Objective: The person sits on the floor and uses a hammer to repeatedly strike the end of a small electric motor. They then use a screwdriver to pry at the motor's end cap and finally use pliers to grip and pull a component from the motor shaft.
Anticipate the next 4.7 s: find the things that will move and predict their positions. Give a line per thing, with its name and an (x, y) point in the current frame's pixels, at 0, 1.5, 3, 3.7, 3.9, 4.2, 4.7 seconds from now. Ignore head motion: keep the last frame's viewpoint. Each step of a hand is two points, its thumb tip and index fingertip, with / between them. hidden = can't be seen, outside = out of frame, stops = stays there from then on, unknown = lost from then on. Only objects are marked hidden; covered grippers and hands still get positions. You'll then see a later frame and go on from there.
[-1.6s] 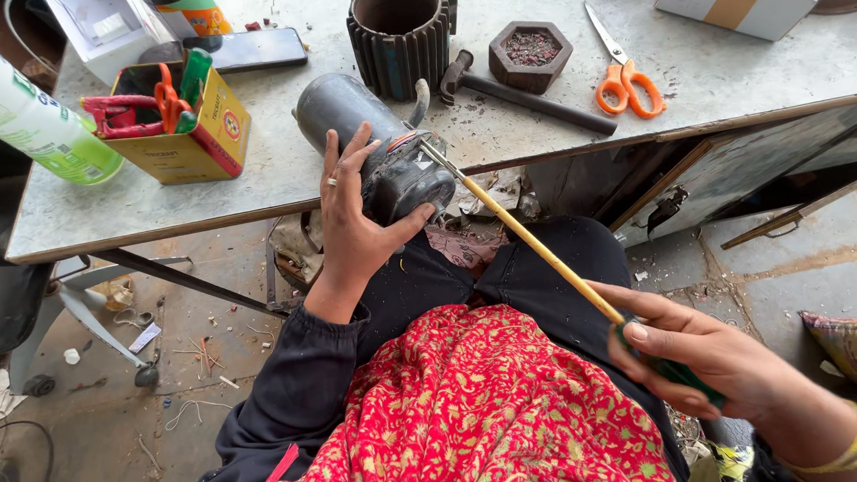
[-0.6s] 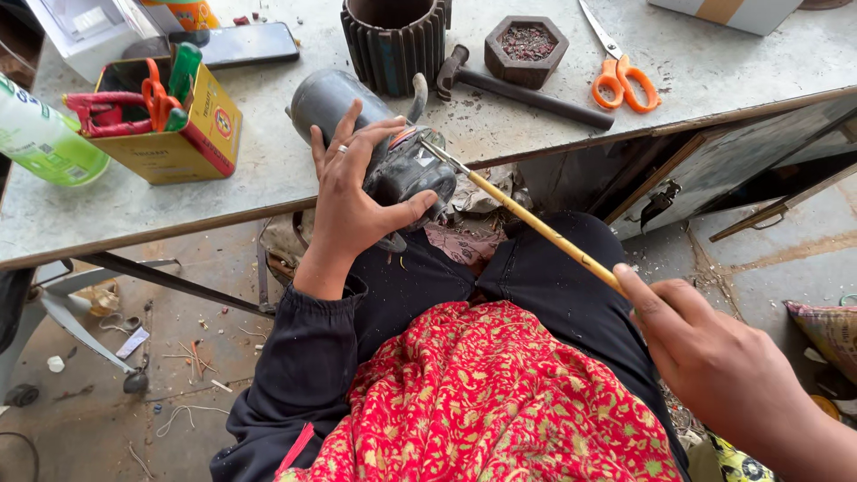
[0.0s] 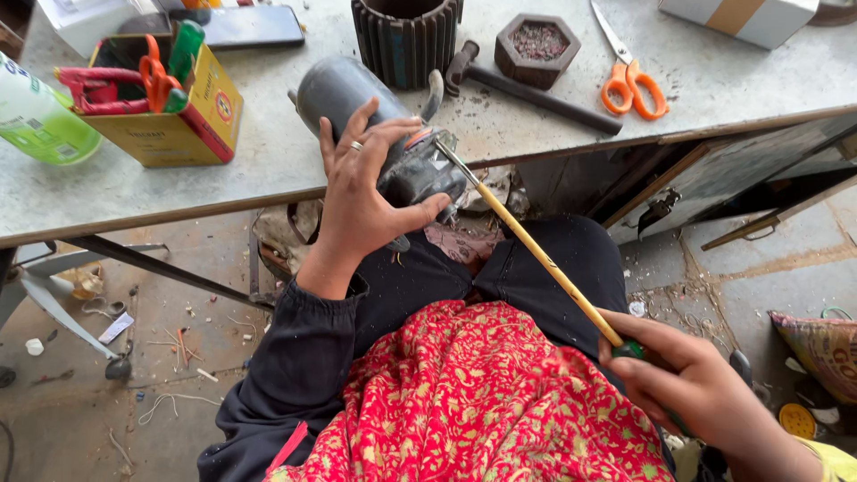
long screwdriver with green handle: (562, 281) (570, 270) (583, 280) stops
right hand: (618, 360)/(603, 312) (632, 349)/(609, 306) (656, 344)/(618, 315) (652, 348)/(623, 320) (656, 348)/(628, 319) stops

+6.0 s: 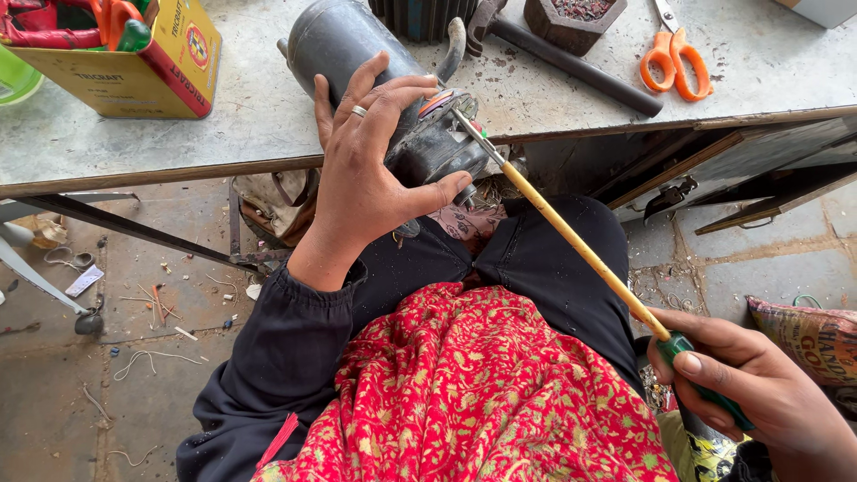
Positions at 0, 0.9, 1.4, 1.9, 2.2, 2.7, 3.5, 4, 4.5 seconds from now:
grey electric motor: (386, 94) (397, 100) (389, 102) (387, 105) (389, 103) (387, 107) (362, 96) (364, 92) (369, 95)
long screwdriver with green handle: (600, 268) (603, 270) (605, 272) (614, 278) (595, 263) (600, 264) (592, 256) stops
left hand: (465, 179)/(436, 107) (470, 152)/(451, 93) (460, 142)/(447, 99) (446, 129)/(452, 103) (447, 122)/(454, 97) (438, 126)/(443, 96) (450, 159)/(431, 142) (452, 156)/(433, 148) (450, 152)/(446, 107)
right hand: (684, 360)/(657, 323) (683, 359)/(648, 321) (684, 363)/(655, 327) (692, 364)/(658, 329) (652, 365)/(653, 313) (649, 365)/(655, 305) (642, 337)/(630, 319) (622, 316)/(640, 296) (635, 323)/(653, 296)

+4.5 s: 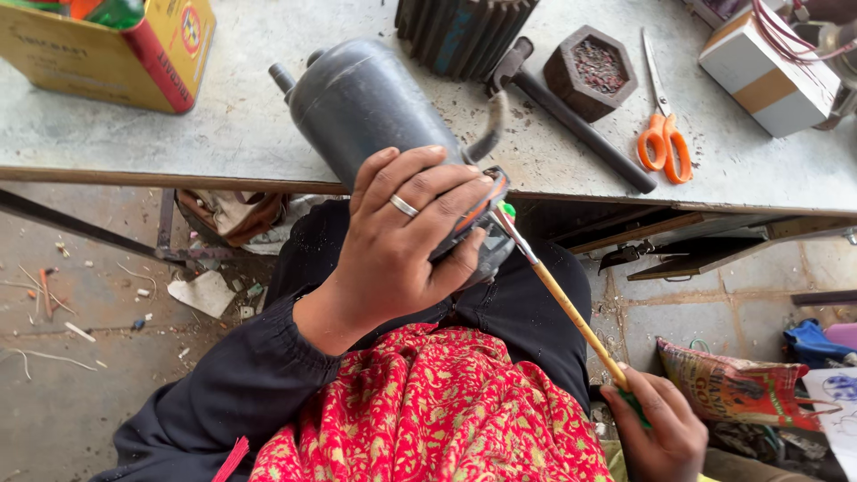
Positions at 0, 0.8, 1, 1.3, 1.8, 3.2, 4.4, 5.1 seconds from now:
grey electric motor: (398, 150) (392, 146) (395, 138) (397, 131) (415, 122) (405, 113) (419, 130) (419, 130)
long screwdriver with green handle: (573, 316) (548, 315) (563, 303) (566, 282) (550, 268) (531, 247) (526, 225) (506, 169)
left hand: (477, 225)/(485, 181) (474, 220)/(485, 181) (469, 192)/(474, 154) (461, 163)/(459, 124) (469, 171)/(473, 141) (417, 119)/(404, 92) outside outside
right hand: (606, 392)/(626, 368) (594, 427)/(591, 390) (601, 406)/(593, 371) (591, 381)/(584, 347) (581, 377)/(570, 343) (560, 300)/(566, 268) (580, 250)/(571, 220) (533, 191)/(535, 158)

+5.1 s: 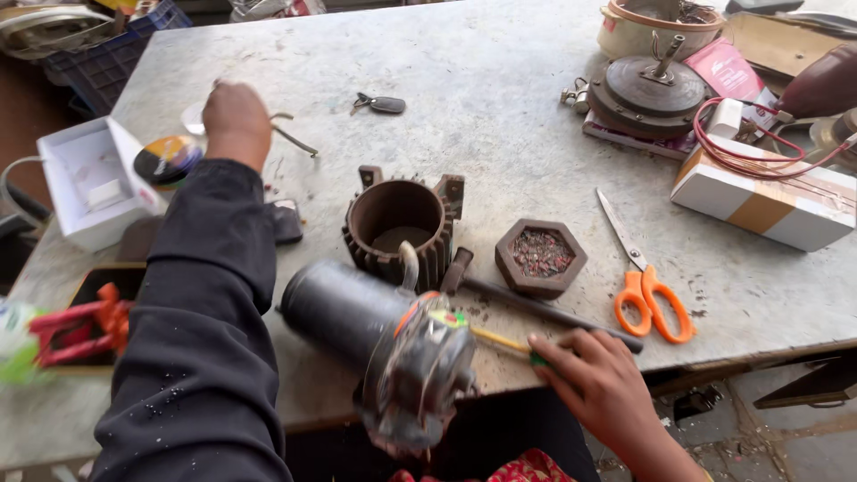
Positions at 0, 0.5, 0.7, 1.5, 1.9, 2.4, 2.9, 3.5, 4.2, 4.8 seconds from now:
long screwdriver with green handle: (512, 345) (559, 374) stops
metal long-nose pliers: (274, 126) (264, 301) hidden outside outside outside outside outside outside outside
left hand: (247, 102)/(244, 104) (151, 205)/(173, 193) outside outside outside outside outside outside/(321, 462) outside outside
right hand: (541, 370)/(535, 335) (555, 460)/(590, 387) outside outside outside outside outside/(472, 479) (458, 472)/(464, 444) (487, 430)/(509, 397) outside

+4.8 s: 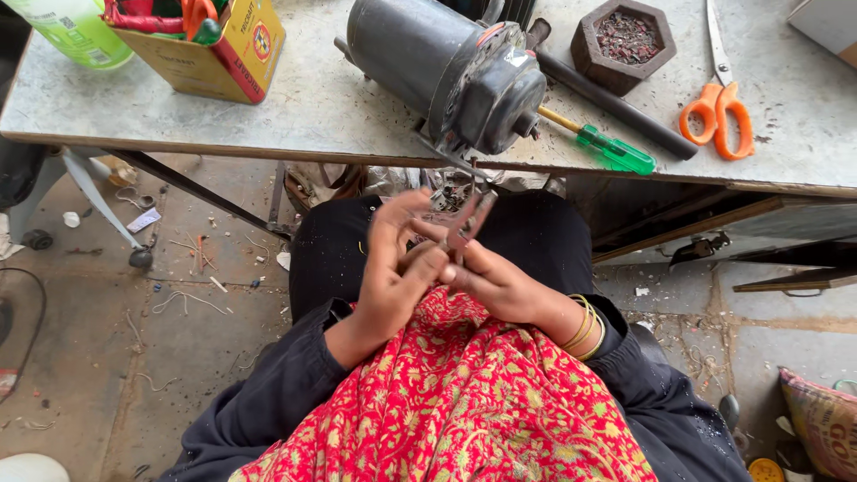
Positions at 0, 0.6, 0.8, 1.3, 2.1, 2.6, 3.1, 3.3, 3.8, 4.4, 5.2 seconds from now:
grey electric motor: (446, 70) (470, 76) (462, 80) (467, 88) (468, 88) (463, 91) (459, 92) (459, 93) (455, 101) (452, 113) (452, 110)
metal long-nose pliers: (459, 234) (496, 218) (497, 214) (491, 224) (450, 219) (485, 264) (478, 239) (516, 279) (480, 199) (464, 204) (437, 262)
left hand: (435, 247)/(425, 208) (540, 40)/outside (518, 51)/(505, 16) (510, 53)/(502, 32) (500, 51)/(503, 34) (495, 48)/(498, 33) (501, 53)/(501, 38) (492, 58)/(498, 41) (487, 61)/(496, 40) (477, 71)/(492, 50) (487, 73)/(494, 53)
right hand: (446, 274)/(422, 235) (502, 237)/(483, 214) (500, 237)/(492, 228) (495, 242)/(487, 237) (460, 233)/(439, 221) (482, 233)/(475, 214) (479, 238)/(487, 220) (486, 243)/(492, 229) (490, 219)/(500, 211) (484, 223)/(489, 205) (451, 242)/(448, 223)

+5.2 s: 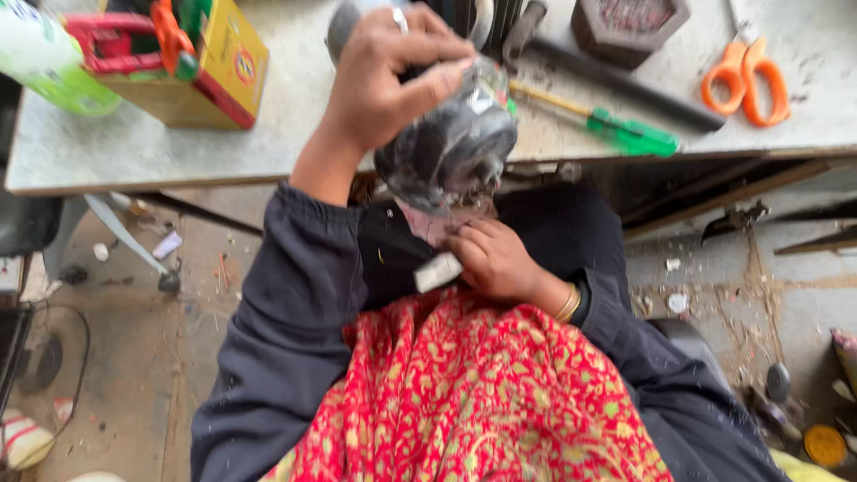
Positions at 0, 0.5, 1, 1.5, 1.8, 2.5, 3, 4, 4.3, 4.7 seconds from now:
grey electric motor: (431, 114) (432, 113) (427, 112) (423, 110) (423, 111) (418, 111) (425, 104) (419, 117) (411, 148) (438, 161)
metal long-nose pliers: (439, 270) (473, 239) (480, 258) (473, 250) (468, 247) (465, 231) (471, 227) (486, 216) (486, 233) (480, 250)
left hand: (460, 73)/(466, 49) (454, 75)/(462, 50) (450, 80)/(461, 54) (453, 86)/(464, 59) (456, 88)/(464, 64) (456, 87)/(467, 68) (483, 87)/(472, 59) (458, 93)/(463, 70) (444, 138)/(449, 111) (459, 149)/(467, 119)
right hand: (452, 248)/(446, 229) (476, 263)/(476, 255) (500, 268)/(469, 272) (485, 249)/(463, 276) (478, 233)/(462, 267) (463, 252)/(470, 241) (468, 255)/(465, 237) (505, 243)/(506, 225) (502, 255)/(507, 237) (499, 295)/(486, 244)

